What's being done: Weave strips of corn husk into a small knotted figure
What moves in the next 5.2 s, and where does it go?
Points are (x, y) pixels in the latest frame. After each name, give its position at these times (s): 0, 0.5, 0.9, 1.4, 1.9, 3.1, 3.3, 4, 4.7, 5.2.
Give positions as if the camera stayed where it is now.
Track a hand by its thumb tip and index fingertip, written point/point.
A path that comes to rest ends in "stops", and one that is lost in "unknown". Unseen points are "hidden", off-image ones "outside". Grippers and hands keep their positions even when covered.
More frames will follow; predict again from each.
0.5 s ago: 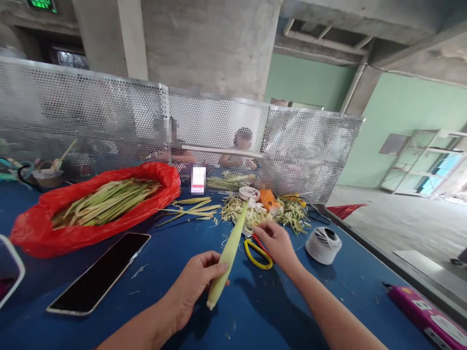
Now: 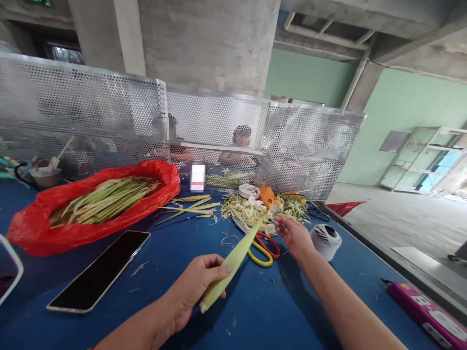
large pale green corn husk: (232, 263) (218, 242) (218, 242) (214, 239) (218, 246) (223, 241) (223, 241) (210, 239) (214, 237) (220, 239)
left hand: (236, 265)/(227, 272) (229, 252)/(226, 250) (228, 254)/(226, 251) (227, 247)/(229, 249) (222, 250)/(228, 250) (226, 265)/(228, 250) (226, 264)/(226, 251) (219, 260)/(220, 248) (225, 263)/(223, 251) (226, 270)/(226, 256)

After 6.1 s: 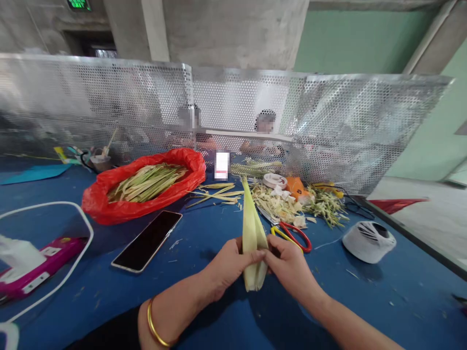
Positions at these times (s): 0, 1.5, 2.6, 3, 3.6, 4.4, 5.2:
large pale green corn husk: (252, 236) (256, 233) (241, 259) (233, 245) (246, 216) (248, 221) (242, 203)
small narrow inner corn husk: hidden hidden (251, 205) (238, 196) (220, 202) stops
scissors with red and yellow handles: (284, 230) (284, 230) (284, 230) (284, 230) (282, 231) (279, 232) (300, 230)
left hand: (271, 255)/(267, 247) (259, 230)/(258, 224) (262, 235)/(256, 236) (247, 218)/(241, 221) (218, 202)/(195, 186) (252, 219)/(251, 228) (244, 201)/(244, 210)
right hand: (261, 254)/(266, 260) (260, 241)/(269, 254) (310, 208)/(307, 207) (250, 219)/(241, 211) (272, 229)/(268, 237) (289, 243)/(282, 226) (287, 232)/(284, 221)

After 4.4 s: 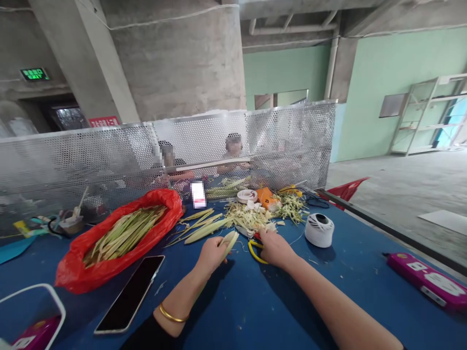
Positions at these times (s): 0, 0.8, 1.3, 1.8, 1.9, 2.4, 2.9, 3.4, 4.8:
large pale green corn husk: (227, 245) (218, 230) (217, 256) (215, 255) (214, 256) (213, 255) (209, 264) (205, 276) (227, 305)
scissors with red and yellow handles: (256, 246) (259, 242) (262, 248) (261, 250) (261, 250) (262, 250) (261, 249) (262, 259) (262, 252)
left hand: (230, 242)/(231, 250) (220, 227)/(221, 235) (233, 230)/(238, 233) (234, 230)/(236, 233) (233, 229)/(233, 229) (236, 233)/(235, 234) unknown
right hand: (266, 254)/(259, 240) (248, 248)/(251, 236) (249, 251)/(252, 243) (252, 255)/(251, 250) (254, 257)/(251, 250) (257, 256)/(255, 256) (257, 250)/(256, 248) (262, 259)/(257, 250) (227, 273)/(234, 272)

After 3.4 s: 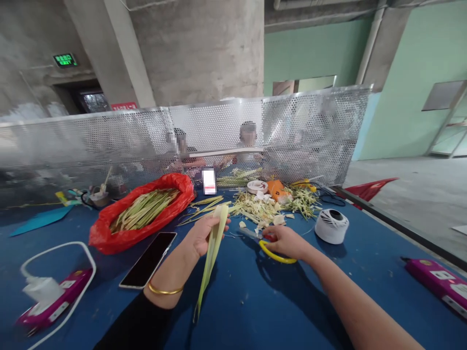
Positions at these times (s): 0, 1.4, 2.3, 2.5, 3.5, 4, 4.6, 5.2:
large pale green corn husk: (212, 253) (231, 280) (247, 296) (249, 296) (245, 296) (245, 290) (242, 288) (245, 276)
left hand: (225, 218)/(228, 217) (242, 251)/(239, 245) (239, 251)/(244, 256) (240, 251)/(245, 256) (238, 246)/(241, 250) (241, 247)/(243, 251) (237, 243)/(238, 250) (241, 246)/(243, 252)
right hand: (267, 245)/(262, 237) (232, 252)/(239, 253) (239, 252)/(245, 255) (240, 253)/(245, 255) (239, 256)/(245, 259) (241, 251)/(247, 255) (239, 258)/(245, 260) (241, 250)/(246, 254)

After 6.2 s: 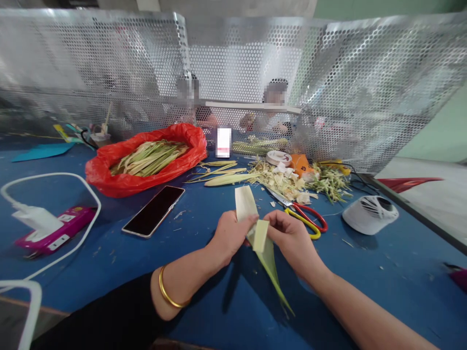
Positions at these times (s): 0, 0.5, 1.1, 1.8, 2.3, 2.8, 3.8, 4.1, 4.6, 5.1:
large pale green corn husk: (259, 243) (258, 239) (245, 216) (251, 233) (271, 263) (259, 266) (257, 264) (256, 264) (256, 270) (266, 248)
thin corn husk strip: (260, 235) (254, 236) (343, 243) (284, 238) (281, 263) stops
thin corn husk strip: hidden hidden hidden hidden hidden hidden (261, 231) (258, 231) (252, 257) (271, 226)
left hand: (260, 215)/(256, 223) (254, 210)/(250, 221) (248, 205)/(244, 214) (256, 209)/(252, 220) (279, 237)/(274, 242) (264, 217)/(265, 225) (258, 215)/(256, 225) (256, 214)/(255, 223) (255, 211)/(251, 223) (267, 216)/(265, 227)
right hand: (260, 224)/(265, 230) (263, 225)/(263, 230) (312, 229)/(310, 233) (274, 230)/(276, 226) (269, 216)/(272, 221) (265, 223)/(266, 226) (260, 235)/(264, 239) (258, 238)/(262, 240) (260, 244)/(258, 244) (265, 223)/(268, 226)

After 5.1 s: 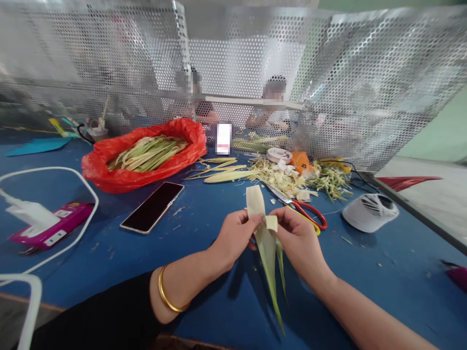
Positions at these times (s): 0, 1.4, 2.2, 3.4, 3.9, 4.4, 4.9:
large pale green corn husk: (266, 245) (252, 239) (249, 217) (263, 242) (264, 262) (265, 267) (268, 269)
thin corn husk strip: (271, 224) (264, 253) (306, 291) (298, 261) stops
left hand: (268, 213)/(265, 224) (256, 207)/(250, 222) (253, 207)/(252, 217) (278, 227)/(273, 236) (264, 212)/(263, 221) (267, 217)/(268, 226) (268, 217)/(269, 226)
right hand: (265, 220)/(268, 223) (260, 234)/(258, 237) (283, 297)/(293, 305) (280, 203)/(278, 205) (264, 220)/(267, 221) (265, 219)/(269, 223) (264, 221)/(270, 225)

